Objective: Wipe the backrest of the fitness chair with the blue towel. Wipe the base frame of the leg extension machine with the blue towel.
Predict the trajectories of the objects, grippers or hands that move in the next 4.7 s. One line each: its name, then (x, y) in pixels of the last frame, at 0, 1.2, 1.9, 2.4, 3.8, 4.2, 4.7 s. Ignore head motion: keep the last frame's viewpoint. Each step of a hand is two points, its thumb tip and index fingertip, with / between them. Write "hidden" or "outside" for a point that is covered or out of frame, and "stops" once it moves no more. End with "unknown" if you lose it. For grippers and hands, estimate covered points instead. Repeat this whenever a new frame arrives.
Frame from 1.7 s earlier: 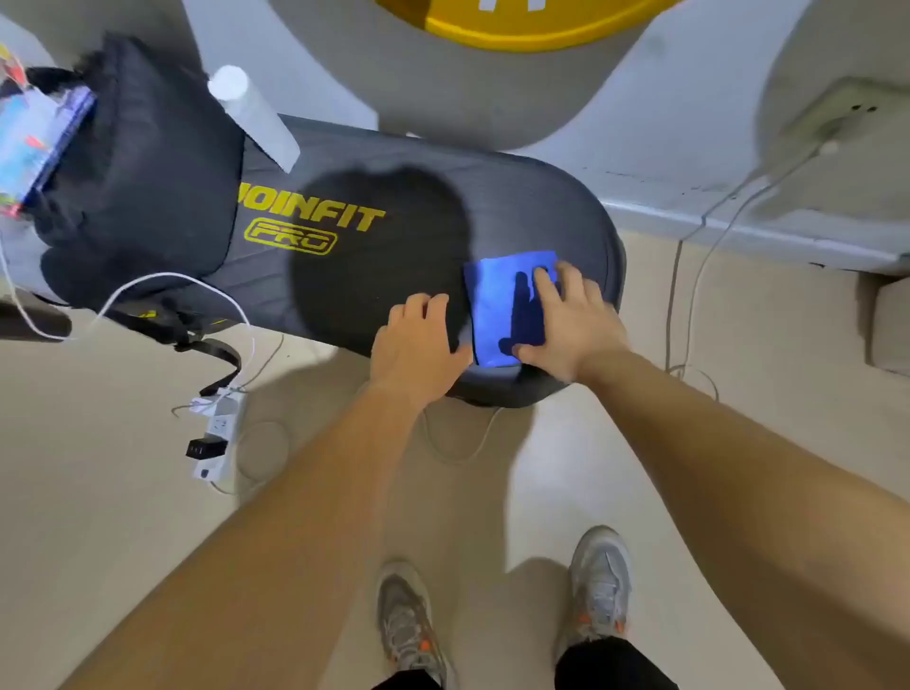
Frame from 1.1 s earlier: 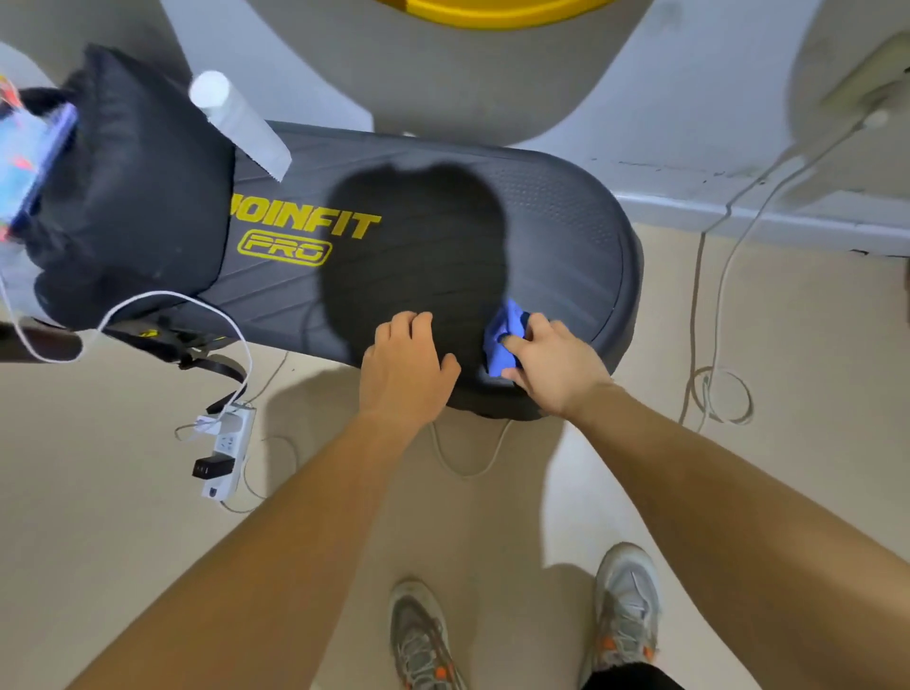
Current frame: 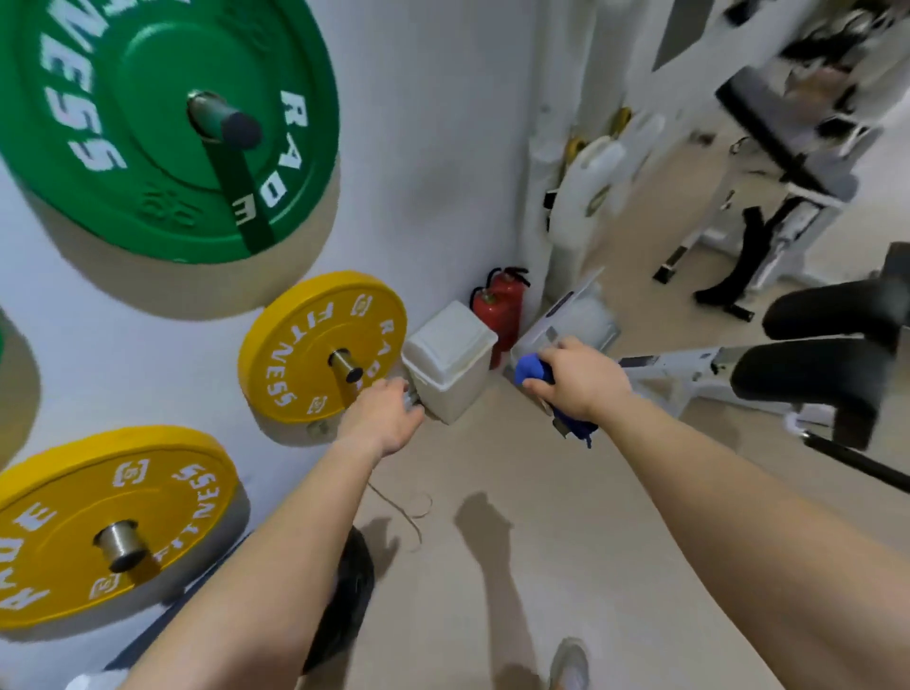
blue towel: (547, 387) (770, 294) (699, 347) (696, 353) (603, 362) (614, 360) (642, 358)
left hand: (419, 407)/(404, 387) (692, 270)/(683, 268) (652, 337)/(652, 330) (652, 351)/(655, 348) (589, 361)/(590, 356) (599, 358)/(600, 350) (630, 360)/(636, 353)
right hand: (524, 380)/(540, 370) (757, 279)/(769, 286) (685, 356)/(691, 351) (680, 357)/(697, 348) (595, 371)/(603, 356) (606, 360)/(617, 351) (637, 364)/(647, 358)

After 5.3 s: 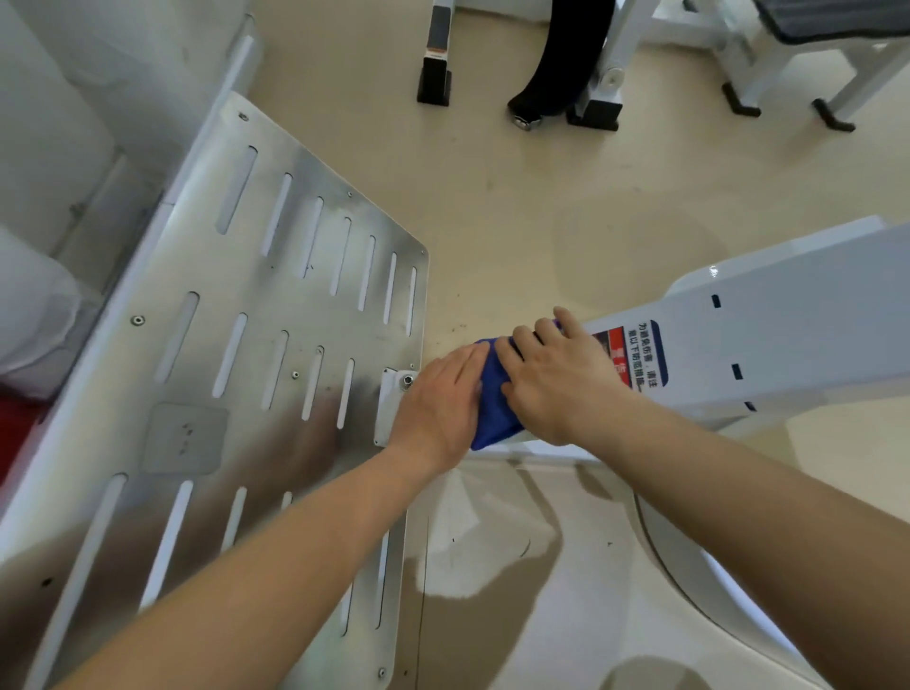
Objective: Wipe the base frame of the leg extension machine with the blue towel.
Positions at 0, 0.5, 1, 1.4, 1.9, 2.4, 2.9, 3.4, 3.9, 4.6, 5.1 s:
blue towel: (500, 387) (533, 365) (544, 374) (596, 405) (823, 370) (822, 374) (800, 393) (683, 410) (600, 413) (455, 458) (548, 537)
left hand: (477, 381)/(483, 344) (520, 388)/(507, 339) (523, 433)/(508, 377) (563, 417)/(575, 358) (762, 375)/(812, 307) (754, 390)/(799, 316) (789, 404)/(782, 301) (653, 406)/(703, 347) (587, 422)/(587, 347) (449, 448)/(445, 438) (522, 512)/(531, 473)
right hand: (507, 375)/(508, 330) (538, 379)/(550, 326) (569, 459)/(551, 393) (558, 482)/(611, 430) (724, 427)/(816, 395) (724, 448)/(824, 404) (701, 497)/(749, 436) (660, 511)/(659, 459) (565, 516)/(569, 481) (552, 526)/(557, 473) (569, 524)/(572, 479)

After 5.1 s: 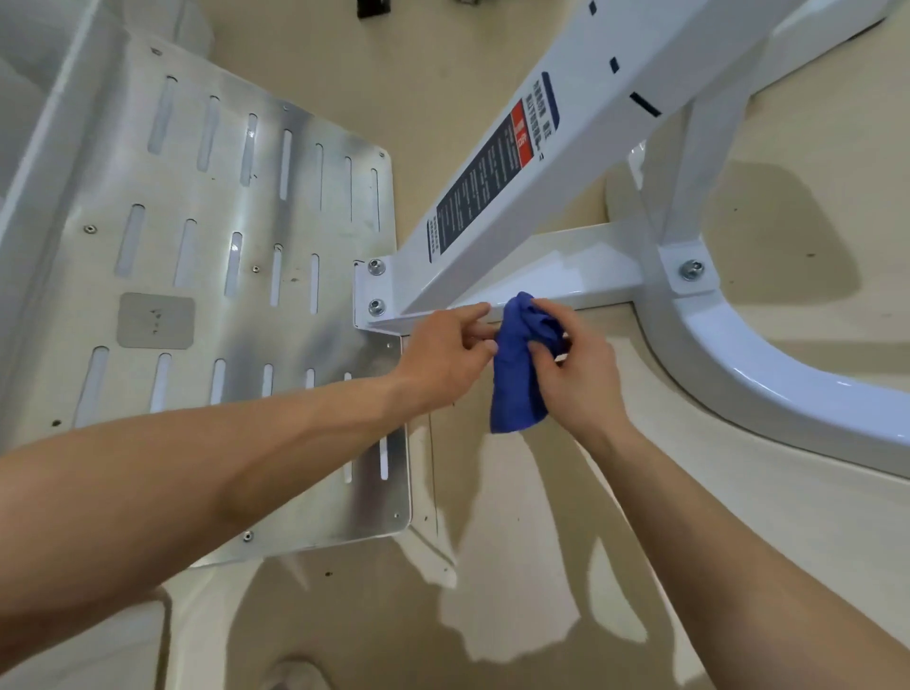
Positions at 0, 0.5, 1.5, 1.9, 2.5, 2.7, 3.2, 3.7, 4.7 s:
blue towel: (520, 361) (529, 275) (581, 255) (568, 270) (416, 357) (421, 336) (428, 328) (537, 317) (575, 310)
left hand: (490, 344)/(497, 310) (420, 356)/(433, 348) (456, 384)/(466, 381) (454, 354)/(466, 346) (391, 351)/(388, 345) (374, 329)/(363, 317) (418, 316)/(405, 327) (524, 329)/(524, 316) (564, 309)/(559, 299)
right hand: (539, 345)/(532, 299) (495, 311)/(490, 274) (574, 297)/(572, 250) (569, 305)/(557, 265) (442, 366)/(442, 351) (444, 344)/(464, 333) (436, 317)/(440, 332) (559, 313)/(557, 306) (597, 306)/(589, 301)

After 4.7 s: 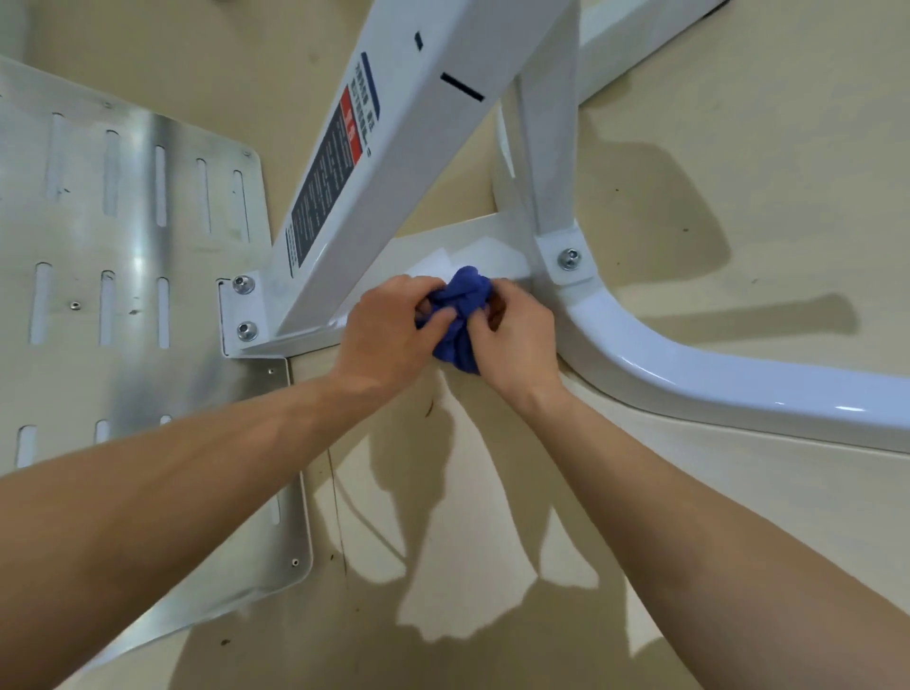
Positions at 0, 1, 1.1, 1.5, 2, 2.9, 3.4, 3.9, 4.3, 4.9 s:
blue towel: (459, 313) (577, 280) (578, 278) (566, 244) (570, 251) (599, 295) (580, 259) (560, 256) (584, 307) (676, 346)
left hand: (447, 313)/(442, 303) (572, 289)/(563, 283) (565, 277)/(559, 290) (553, 235)/(550, 253) (545, 245)/(542, 238) (577, 288)/(543, 267) (532, 249)/(527, 235) (550, 267)/(541, 257) (571, 318)/(560, 316) (681, 380)/(657, 328)
right hand: (481, 307)/(473, 302) (602, 300)/(608, 313) (597, 281)/(609, 306) (597, 218)/(575, 240) (594, 247)/(569, 260) (630, 290)/(614, 268) (635, 249)/(619, 226) (592, 251)/(568, 254) (615, 304)/(630, 324) (755, 381)/(751, 355)

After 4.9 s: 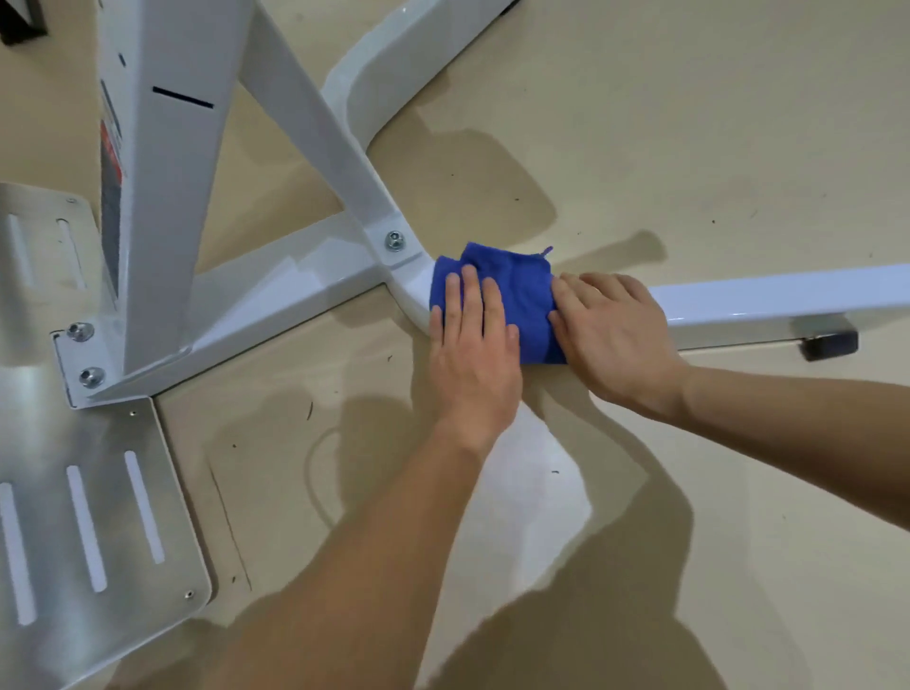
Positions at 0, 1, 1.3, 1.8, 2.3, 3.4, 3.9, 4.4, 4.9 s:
blue towel: (500, 299) (616, 317) (573, 321) (620, 317) (795, 301) (882, 294) (860, 298) (534, 302) (567, 302)
left hand: (506, 326)/(483, 287) (583, 317)/(612, 279) (540, 302)/(567, 295) (575, 313)/(605, 280) (755, 276)/(759, 290) (852, 273)/(877, 271) (823, 274)/(824, 287) (519, 301)/(503, 319) (558, 327)/(550, 288)
right hand: (562, 313)/(565, 293) (625, 333)/(661, 331) (579, 318)/(599, 339) (605, 320)/(635, 332) (775, 299)/(805, 325) (851, 296)/(857, 320) (838, 297)/(847, 322) (554, 287)/(561, 306) (589, 329)/(607, 287)

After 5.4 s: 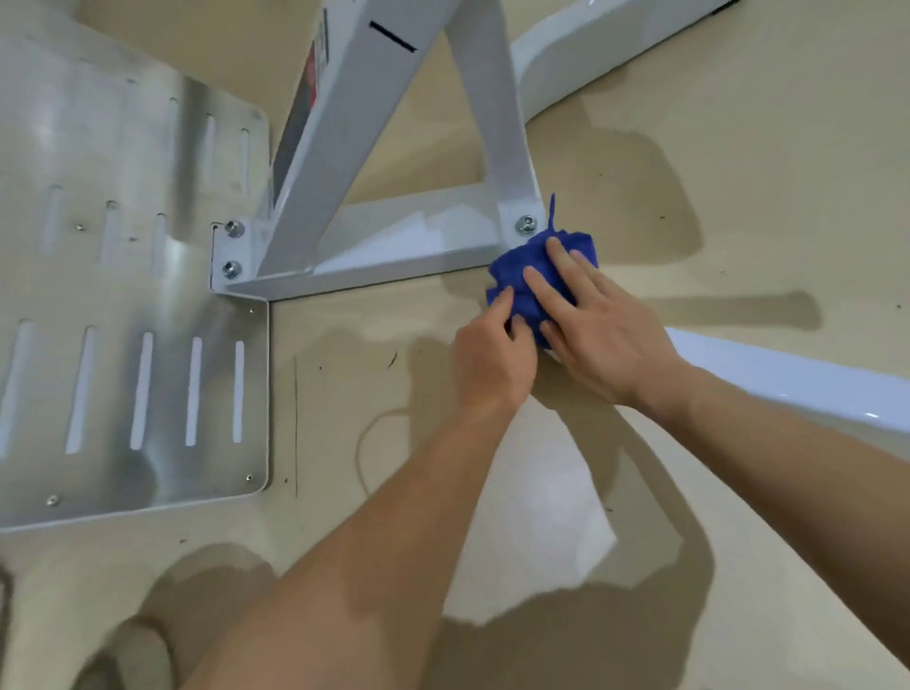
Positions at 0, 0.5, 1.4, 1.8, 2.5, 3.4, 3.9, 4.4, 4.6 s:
blue towel: (540, 276) (543, 288) (429, 241) (394, 233) (413, 232) (408, 242) (436, 253) (576, 353) (566, 335)
left hand: (514, 316)/(516, 289) (522, 301)/(507, 274) (404, 251)/(396, 233) (389, 268)/(384, 226) (412, 269)/(415, 234) (396, 281)/(398, 241) (416, 288)/(423, 257) (568, 392)/(559, 336) (560, 387)/(563, 328)
right hand: (548, 319)/(542, 273) (569, 328)/(551, 278) (455, 287)/(434, 256) (423, 281)/(425, 227) (434, 287)/(448, 247) (427, 283)/(430, 240) (476, 280)/(462, 278) (633, 383)/(612, 381) (614, 437)/(602, 379)

